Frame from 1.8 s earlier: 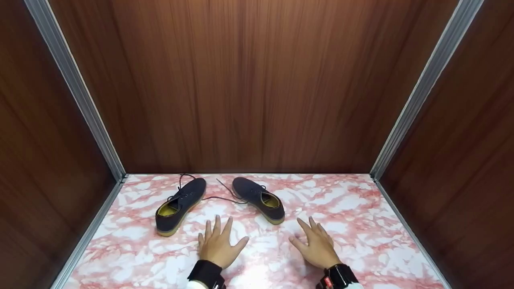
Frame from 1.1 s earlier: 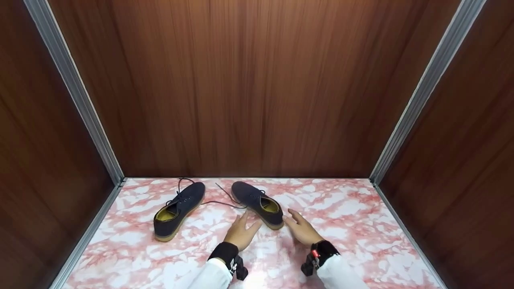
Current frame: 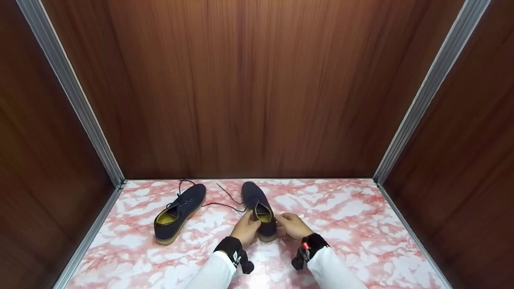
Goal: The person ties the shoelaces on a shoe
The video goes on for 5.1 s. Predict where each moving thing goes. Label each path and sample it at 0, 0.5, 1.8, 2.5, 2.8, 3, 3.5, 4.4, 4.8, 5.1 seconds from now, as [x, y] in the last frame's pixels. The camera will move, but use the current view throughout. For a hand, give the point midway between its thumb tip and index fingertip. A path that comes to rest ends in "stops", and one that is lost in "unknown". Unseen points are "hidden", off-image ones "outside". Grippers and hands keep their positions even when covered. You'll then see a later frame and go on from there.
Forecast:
navy shoe with yellow lining: [259, 210] [258, 221] [262, 251] stops
dark shoelace: [241, 209] [241, 218] [245, 239] [251, 241] [257, 242] [257, 242] [258, 241] [261, 240] [267, 237] [269, 237]
left hand: [262, 212] [260, 225] [259, 262] [252, 248] [258, 246] [257, 246] stops
right hand: [279, 216] [277, 231] [278, 266] [276, 239] [272, 239] [271, 241] [272, 239] [279, 228] [286, 219] [289, 216]

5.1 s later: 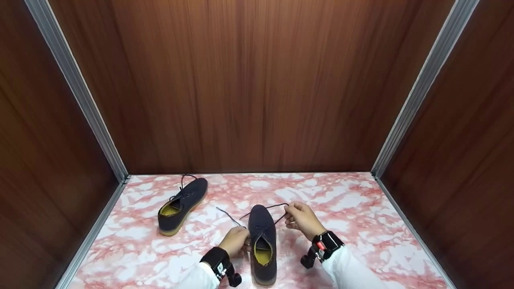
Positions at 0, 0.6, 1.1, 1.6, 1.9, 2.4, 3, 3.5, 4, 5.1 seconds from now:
dark shoelace: [269, 226] [272, 226] [274, 225] [279, 225] [279, 224] [279, 224] [279, 222] stops
left hand: [255, 234] [254, 228] [253, 209] [277, 217] [269, 218] [268, 217] [271, 217] [276, 221] stops
right hand: [289, 206] [297, 202] [307, 200] [313, 203] [313, 202] [311, 200] [306, 195] [303, 195] [301, 194] [281, 183]

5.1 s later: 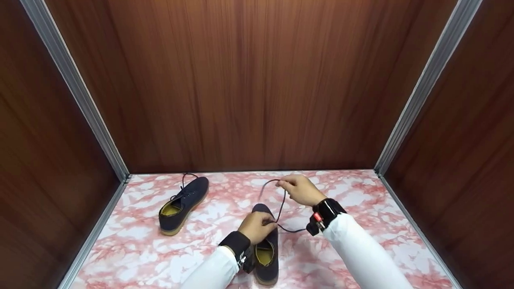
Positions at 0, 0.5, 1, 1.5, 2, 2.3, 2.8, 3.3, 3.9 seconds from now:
left hand: [281, 222] [278, 220] [278, 219] [278, 219] [278, 219] [278, 220] [275, 218] [272, 218] [270, 214]
right hand: [282, 182] [299, 182] [302, 201] [291, 224] [288, 230] [290, 232] [293, 231] stops

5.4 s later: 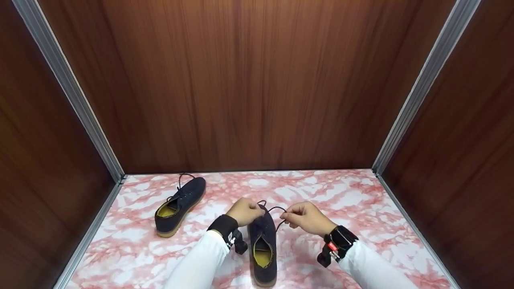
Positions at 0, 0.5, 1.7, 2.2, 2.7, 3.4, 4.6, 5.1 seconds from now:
dark shoelace: [269, 213] [268, 213] [263, 223] [261, 227] [260, 229] [261, 230] [261, 227] [257, 228]
left hand: [266, 212] [262, 212] [264, 213] [261, 216] [257, 220] [255, 223] [258, 226] [258, 227]
right hand: [287, 216] [285, 215] [274, 227] [272, 232] [270, 238] [286, 223] [273, 218] [266, 224]

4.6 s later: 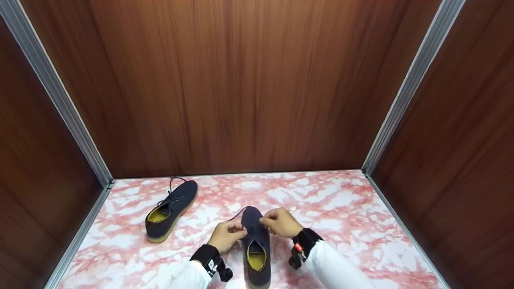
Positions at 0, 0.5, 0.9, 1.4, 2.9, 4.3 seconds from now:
left hand: [251, 229] [251, 230] [251, 230] [249, 226] [249, 211] [246, 205]
right hand: [266, 221] [259, 226] [262, 222] [279, 203] [280, 208] [277, 211]

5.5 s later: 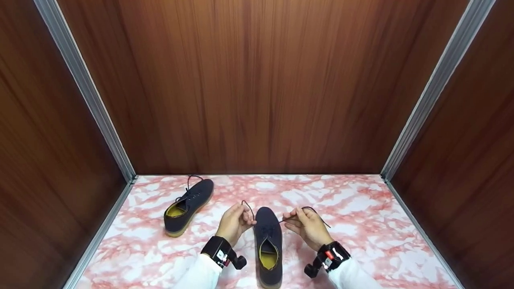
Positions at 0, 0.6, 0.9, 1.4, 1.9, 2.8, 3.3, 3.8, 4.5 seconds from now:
left hand: [251, 205] [248, 206] [246, 207] [245, 209] [243, 211] [245, 212] [248, 213] [248, 215] [257, 221]

